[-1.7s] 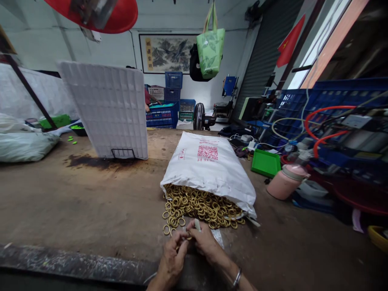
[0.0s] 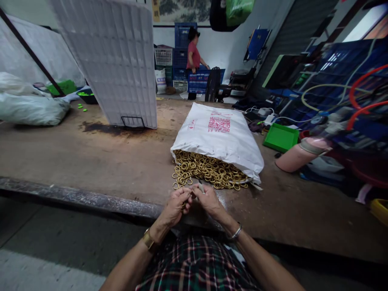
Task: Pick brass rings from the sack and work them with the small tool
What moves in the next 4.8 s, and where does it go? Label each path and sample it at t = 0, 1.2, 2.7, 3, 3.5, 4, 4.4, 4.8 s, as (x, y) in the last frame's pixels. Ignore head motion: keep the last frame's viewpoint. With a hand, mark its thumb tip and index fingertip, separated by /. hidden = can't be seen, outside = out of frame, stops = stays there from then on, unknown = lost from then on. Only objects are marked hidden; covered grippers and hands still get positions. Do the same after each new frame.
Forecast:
left hand: (192, 191)/(191, 196) (195, 190)/(193, 197) (184, 191)/(181, 191) (188, 190)/(186, 194) (191, 193)/(191, 200) stops
right hand: (192, 188)/(191, 194) (201, 201)/(194, 200) (194, 184)/(194, 188) (194, 188)/(193, 192) (193, 189)/(194, 197) (193, 189)/(194, 196) (194, 188)/(195, 195) (197, 188)/(197, 195)

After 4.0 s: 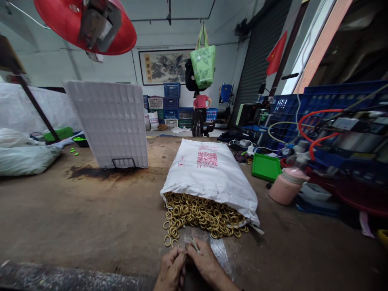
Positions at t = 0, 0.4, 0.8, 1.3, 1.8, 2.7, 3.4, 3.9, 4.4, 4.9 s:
small white-handled blade tool: (195, 245) (196, 242) (198, 242) (189, 257) (190, 247) (173, 232) (188, 237) (189, 236) (191, 237) (195, 242)
left hand: (185, 249)/(185, 264) (187, 250)/(186, 261) (184, 252)/(184, 261) (183, 251)/(183, 259) (184, 260)/(183, 271) unknown
right hand: (187, 245)/(190, 255) (188, 244)/(190, 254) (190, 243)/(192, 253) (194, 264)/(187, 263) (195, 254)/(189, 252) (175, 245)/(176, 234) (183, 247)/(180, 245) (182, 239)/(184, 248) (183, 243)/(185, 250) (188, 243)/(186, 251)

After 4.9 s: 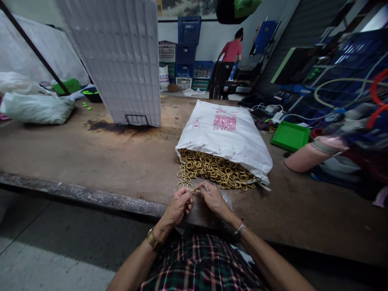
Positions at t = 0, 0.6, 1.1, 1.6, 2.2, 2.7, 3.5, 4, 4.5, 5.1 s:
small white-handled blade tool: (206, 188) (198, 195) (197, 184) (190, 184) (199, 184) (195, 186) (205, 191) (206, 201) (204, 203) (218, 202)
handful of brass rings: hidden hidden (187, 211) (177, 206) (182, 204) hidden hidden hidden hidden (198, 240)
brass ring: hidden hidden (190, 187) (190, 187) (190, 187) (182, 186) (198, 196) (206, 200) (209, 208) hidden
left hand: (193, 190)/(191, 196) (195, 191)/(193, 197) (192, 196)/(190, 202) (181, 193)/(182, 191) (185, 190)/(185, 194) (186, 190)/(184, 192) (197, 195)/(196, 202) (202, 198)/(200, 205) (208, 207)/(204, 215) (208, 230)/(204, 231)
right hand: (200, 188)/(198, 193) (203, 201)/(195, 198) (199, 189)/(197, 189) (192, 187)/(190, 184) (196, 187)/(196, 185) (194, 190)/(193, 188) (197, 191)/(199, 202) (206, 204)/(203, 207) (210, 208)/(202, 205) (220, 206)/(214, 204)

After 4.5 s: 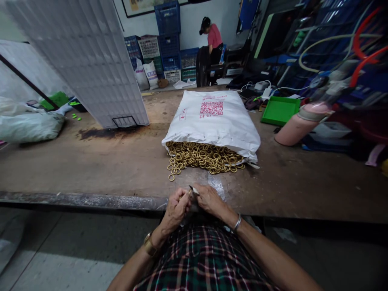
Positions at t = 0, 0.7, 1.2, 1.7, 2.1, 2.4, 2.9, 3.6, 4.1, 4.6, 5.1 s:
small white-handled blade tool: (195, 191) (207, 188) (219, 182) (218, 166) (215, 172) (217, 155) (213, 148) (215, 158) (213, 167) (223, 169) (228, 190)
heap of brass rings: (201, 157) (201, 157) (201, 157) (201, 157) (201, 157) (200, 158) (201, 160) (201, 164) (199, 170) (197, 169) (198, 165)
left hand: (191, 193)/(191, 201) (202, 215)/(198, 217) unknown
right hand: (200, 194)/(193, 193) (210, 191)/(205, 190) (215, 180)/(212, 183) (217, 167)/(216, 158) (212, 172)/(208, 164) (218, 157)/(215, 147) (210, 149)/(210, 145) (215, 160)/(210, 148) (216, 169)/(207, 157) (223, 170)/(215, 161) (229, 191)/(224, 182)

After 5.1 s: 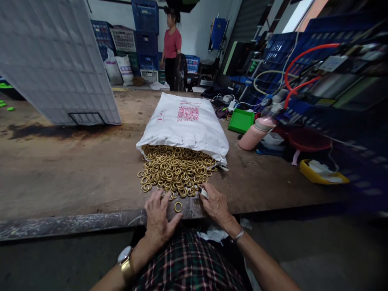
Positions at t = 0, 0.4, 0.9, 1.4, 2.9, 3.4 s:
small white-handled blade tool: (204, 193) (215, 191) (206, 193) (200, 197) (193, 205) (190, 207)
brass ring: hidden (202, 188) (191, 195) (186, 197) (188, 202) (186, 204)
left hand: (177, 211)/(170, 193) (175, 194)/(171, 181) (192, 197)/(192, 200) (184, 200)/(186, 203) (188, 200)/(186, 208) (186, 202)/(184, 210)
right hand: (205, 194)/(201, 186) (208, 188)/(206, 184) (193, 195)/(190, 193) (188, 196)/(185, 195) (192, 205)/(188, 209) (192, 210)/(184, 208)

